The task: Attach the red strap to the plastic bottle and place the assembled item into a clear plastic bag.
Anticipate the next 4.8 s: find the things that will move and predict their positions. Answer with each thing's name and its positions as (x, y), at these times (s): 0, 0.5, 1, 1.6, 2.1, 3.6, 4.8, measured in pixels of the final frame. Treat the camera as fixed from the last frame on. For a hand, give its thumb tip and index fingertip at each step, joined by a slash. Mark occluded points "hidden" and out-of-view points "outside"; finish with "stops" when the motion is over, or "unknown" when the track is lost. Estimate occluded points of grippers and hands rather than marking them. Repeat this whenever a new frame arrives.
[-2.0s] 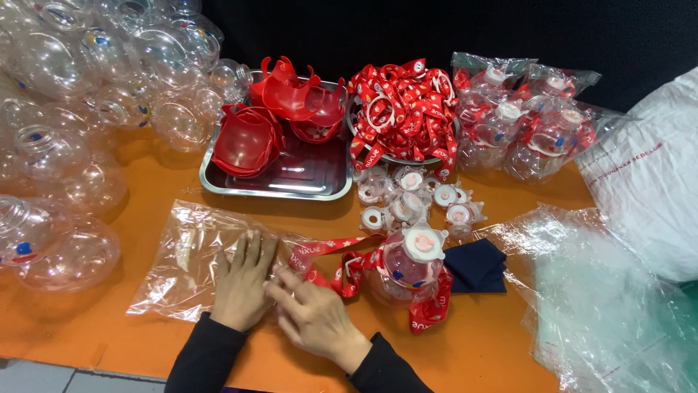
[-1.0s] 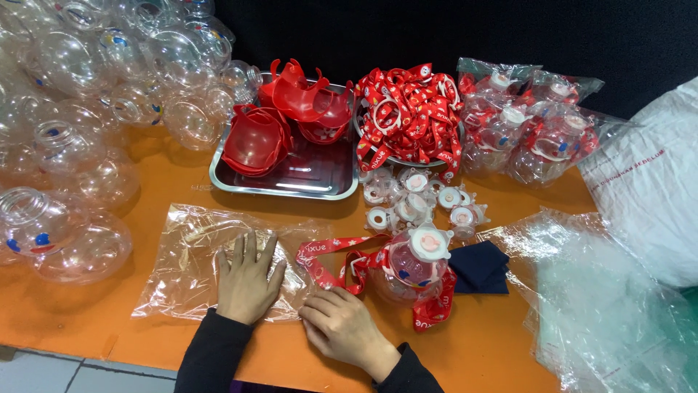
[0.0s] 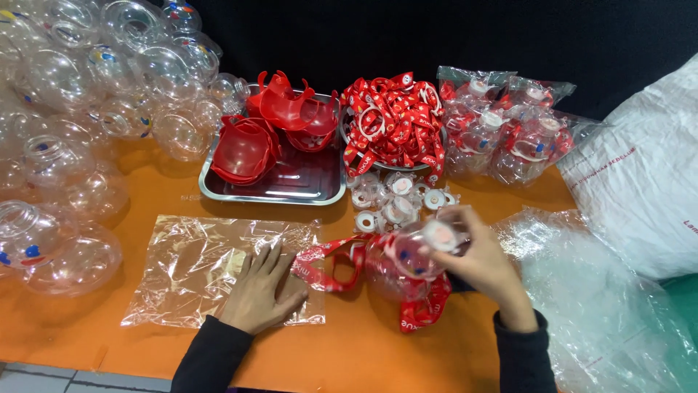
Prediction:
clear plastic bottle with red strap: (410, 259) (452, 242) (408, 228) (467, 216) (380, 239) (366, 255) (388, 233)
left hand: (305, 293)/(294, 250) (371, 339)/(329, 235) (412, 335)/(427, 263) (369, 241)/(366, 214) (398, 256)/(395, 243) (401, 294)/(390, 255) (383, 259)/(390, 250)
right hand: (421, 254)/(435, 219) (519, 243)/(508, 225) (474, 247)/(451, 225) (512, 245)/(483, 230) (443, 267)/(417, 239) (437, 261)/(430, 247) (443, 256)/(421, 254)

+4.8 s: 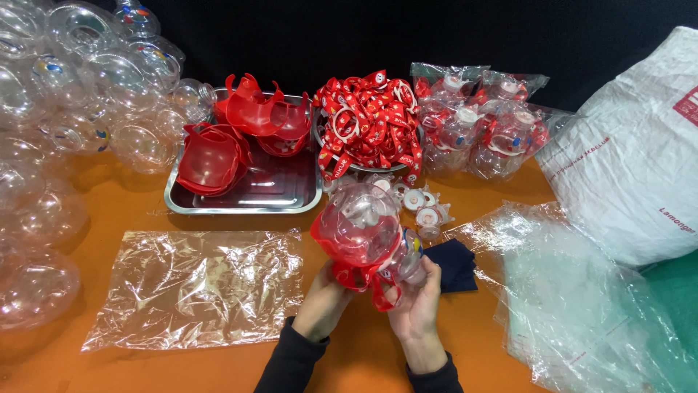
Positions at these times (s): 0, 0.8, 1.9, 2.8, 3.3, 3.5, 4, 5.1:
clear plastic bottle with red strap: (368, 238) (343, 259) (354, 243) (362, 244) (337, 265) (340, 265) (340, 269) (346, 288)
clear plastic bag: (199, 288) (199, 288) (199, 288) (199, 288) (209, 286) (218, 284) (225, 286) (242, 293)
left hand: (362, 267)/(369, 256) (347, 266)/(362, 265) (379, 289)/(388, 273) (290, 282)/(274, 271) (286, 285)/(280, 283) (285, 278)/(286, 273) (278, 274)/(284, 269) (323, 291)/(321, 252)
right hand: (424, 259)/(401, 258) (401, 256)/(377, 242) (414, 255)/(385, 237) (418, 255)/(399, 241) (390, 258)/(385, 244) (393, 260)/(390, 255) (389, 267)/(393, 249) (381, 286)/(391, 267)

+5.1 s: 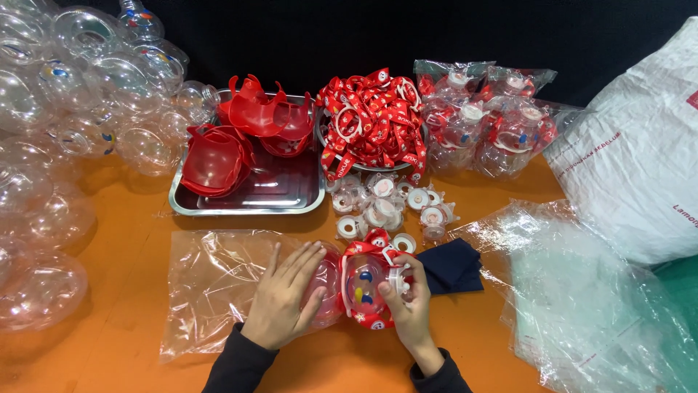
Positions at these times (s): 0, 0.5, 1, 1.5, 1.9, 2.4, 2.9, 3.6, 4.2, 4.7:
clear plastic bottle with red strap: (349, 285) (356, 281) (358, 290) (357, 291) (362, 292) (365, 271) (359, 270) (350, 279) (349, 276) (349, 284)
clear plastic bag: (245, 290) (259, 272) (257, 273) (258, 279) (258, 288) (268, 244) (273, 229) (281, 247) (284, 263) (294, 271)
left hand: (325, 288)/(323, 250) (325, 325)/(322, 235) (328, 327)/(333, 239) (338, 328)/(348, 246) (347, 330)/(365, 251) (336, 327)/(334, 313) (340, 285)/(332, 259) (327, 287)/(326, 260) (325, 362)/(328, 314) (352, 325)/(368, 244)
right hand: (384, 283)/(394, 265) (388, 294)/(408, 272) (386, 318)/(412, 293) (386, 310)/(406, 286) (390, 302)/(409, 283) (414, 278)/(423, 274) (412, 286)/(414, 289) (398, 291)/(409, 291) (394, 289)/(410, 286) (373, 300)/(401, 287)

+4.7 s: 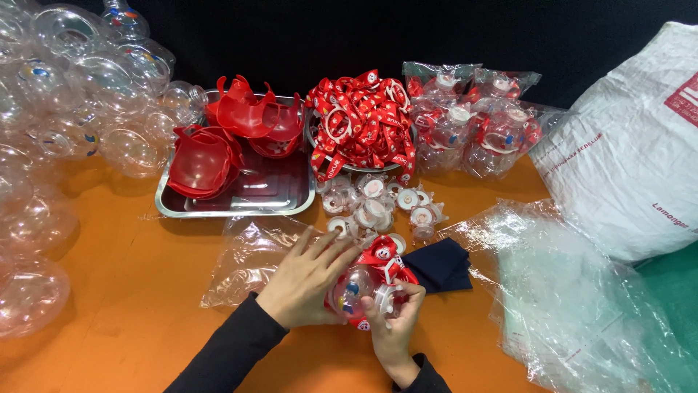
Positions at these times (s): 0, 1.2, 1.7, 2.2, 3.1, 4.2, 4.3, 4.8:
clear plastic bottle with red strap: (344, 284) (329, 284) (325, 278) (320, 279) (333, 251) (318, 262) (318, 261) (341, 248)
clear plastic bag: (289, 271) (289, 278) (291, 276) (295, 277) (319, 240) (312, 256) (311, 255) (335, 246)
left hand: (347, 325)/(363, 243) (362, 331)/(364, 260) (374, 298)/(366, 245) (371, 292)/(377, 276) (264, 258)/(219, 249) (304, 268)/(305, 245) (305, 271)/(308, 249) (298, 299)/(271, 221)
right hand: (368, 299)/(396, 286) (359, 320)/(369, 292) (367, 299)/(375, 278) (358, 309)/(363, 262) (368, 281)/(370, 254) (350, 298)/(359, 249) (353, 296)/(359, 255) (375, 281)/(383, 244)

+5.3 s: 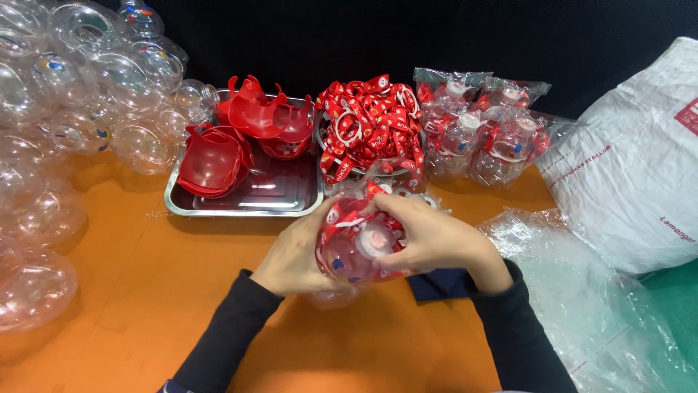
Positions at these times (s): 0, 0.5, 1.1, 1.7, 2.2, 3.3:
clear plastic bottle with red strap: (354, 245) (341, 268) (329, 262) (331, 269) (324, 270) (330, 270)
clear plastic bag: (358, 238) (343, 260) (330, 256) (331, 267) (324, 268) (330, 264)
left hand: (359, 296)/(344, 190) (354, 308)/(311, 227) (350, 303)/(292, 227) (349, 310)/(293, 241) (349, 308)/(289, 237) (335, 308)/(307, 226)
right hand: (372, 264)/(368, 218) (317, 228)/(311, 230) (342, 200)/(342, 219) (297, 232)/(321, 238) (307, 231)/(338, 247) (316, 219)/(325, 237)

